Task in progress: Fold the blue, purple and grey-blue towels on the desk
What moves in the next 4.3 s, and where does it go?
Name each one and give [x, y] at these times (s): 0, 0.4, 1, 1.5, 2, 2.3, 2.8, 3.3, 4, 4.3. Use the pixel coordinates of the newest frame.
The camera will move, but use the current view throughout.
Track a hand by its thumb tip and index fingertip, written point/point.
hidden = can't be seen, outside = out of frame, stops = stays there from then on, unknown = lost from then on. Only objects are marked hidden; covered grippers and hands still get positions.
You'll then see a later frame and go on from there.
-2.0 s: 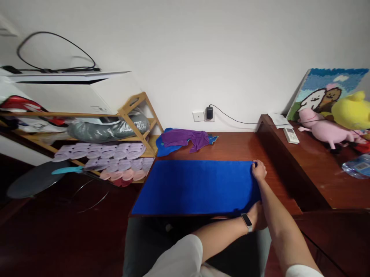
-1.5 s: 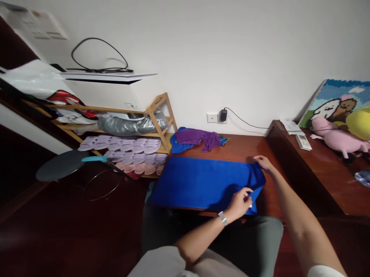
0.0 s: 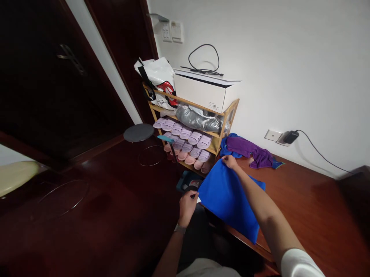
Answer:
blue towel with white tag: [230, 199] [235, 195] [313, 231] outside outside [334, 234] [260, 203] [265, 204] stops
left hand: [197, 194]/[199, 194] [204, 183]/[201, 182] [269, 203]/[266, 196] [309, 252]/[311, 250] outside [300, 241]/[300, 229] [224, 205]/[227, 202] [225, 196]/[228, 193] [248, 199]/[250, 189] [271, 196]/[273, 190]
right hand: [222, 161]/[221, 160] [260, 159]/[257, 156] outside outside unknown

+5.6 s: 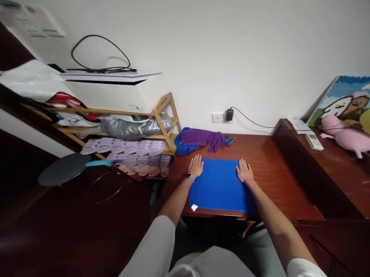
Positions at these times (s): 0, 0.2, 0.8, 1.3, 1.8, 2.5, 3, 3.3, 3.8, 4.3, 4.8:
left hand: [203, 162]/[202, 155] [218, 165]/[218, 159] [202, 165]/[200, 158] [227, 187]/[227, 176] [202, 191]/[201, 180] [216, 192]/[216, 181] [207, 192]/[205, 179] [219, 193]/[220, 182] [208, 186]/[207, 175] [202, 180]/[200, 171] [211, 172]/[209, 164]

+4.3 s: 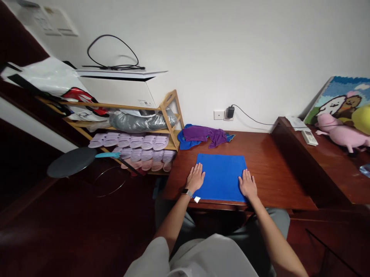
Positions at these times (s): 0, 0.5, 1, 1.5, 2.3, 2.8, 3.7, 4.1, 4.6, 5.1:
left hand: [204, 173]/[202, 165] [212, 166]/[210, 159] [215, 162]/[214, 155] [205, 159]/[203, 153] [205, 160]/[204, 153] [218, 163]/[218, 155] [216, 159]/[215, 152] [206, 159]/[205, 152] [217, 175]/[217, 166] [222, 187]/[221, 175]
right hand: [239, 178]/[244, 171] [223, 168]/[225, 161] [224, 162]/[226, 155] [237, 160]/[242, 155] [235, 162]/[239, 156] [222, 163]/[224, 157] [227, 160]/[231, 154] [236, 161]/[240, 156] [223, 174]/[226, 167] [224, 185]/[225, 174]

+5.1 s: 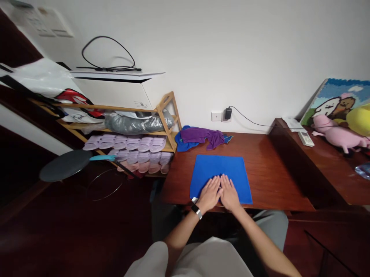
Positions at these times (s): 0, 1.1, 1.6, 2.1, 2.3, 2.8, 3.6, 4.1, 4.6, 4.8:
blue towel with white tag: [220, 174] [220, 174] [220, 174] [220, 174] [220, 174] [233, 179] [254, 170] [256, 156] [257, 146] [256, 146]
left hand: [220, 189]/[219, 176] [200, 199]/[195, 185] [215, 193]/[213, 180] [203, 182]/[202, 171] [219, 184]/[219, 175] [186, 180]/[184, 171] stops
right hand: [222, 187]/[223, 176] [239, 205]/[244, 192] [228, 187]/[233, 178] [233, 184]/[238, 176] [222, 183]/[225, 174] [241, 183]/[244, 175] [243, 180]/[248, 172] unknown

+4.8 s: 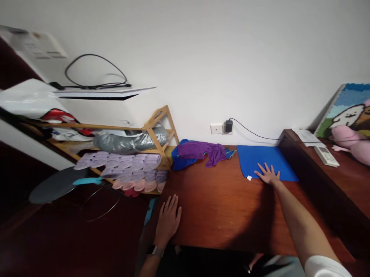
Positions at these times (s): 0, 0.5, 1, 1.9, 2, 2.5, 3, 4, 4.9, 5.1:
purple towel: [202, 151] [202, 151] [200, 150] [194, 133] [191, 143] [220, 191] [220, 191] outside outside outside
left hand: [179, 208]/[179, 196] [180, 210]/[180, 196] [179, 213]/[178, 198] [182, 210]/[180, 199] [182, 211]/[180, 199] [182, 211]/[182, 200] [181, 209]/[182, 199] outside outside outside
right hand: [255, 170]/[259, 163] [212, 171]/[211, 166] [213, 163]/[212, 166] [208, 117]/[208, 114] [219, 146]/[217, 140] [257, 221]/[259, 217] [247, 219]/[249, 220] outside outside unknown

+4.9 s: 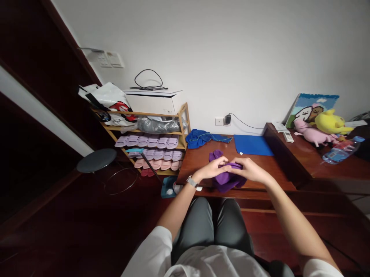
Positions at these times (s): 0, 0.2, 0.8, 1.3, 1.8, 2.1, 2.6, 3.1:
purple towel: [225, 175] [235, 176] [234, 173] [253, 195] [258, 204] [249, 205] [230, 175] [228, 172]
left hand: [232, 168]/[231, 166] [226, 184]/[227, 179] [216, 159]/[213, 158] [211, 208]/[204, 210] [201, 225]/[195, 227] [182, 186]/[182, 188] [188, 152]/[188, 154] [194, 149]/[193, 151]
right hand: [227, 170]/[229, 170] [235, 165]/[234, 164] [265, 152]/[262, 153] [289, 169]/[287, 171] [306, 183]/[309, 181] [311, 183]/[315, 188] [277, 157]/[279, 161] [262, 155]/[264, 157]

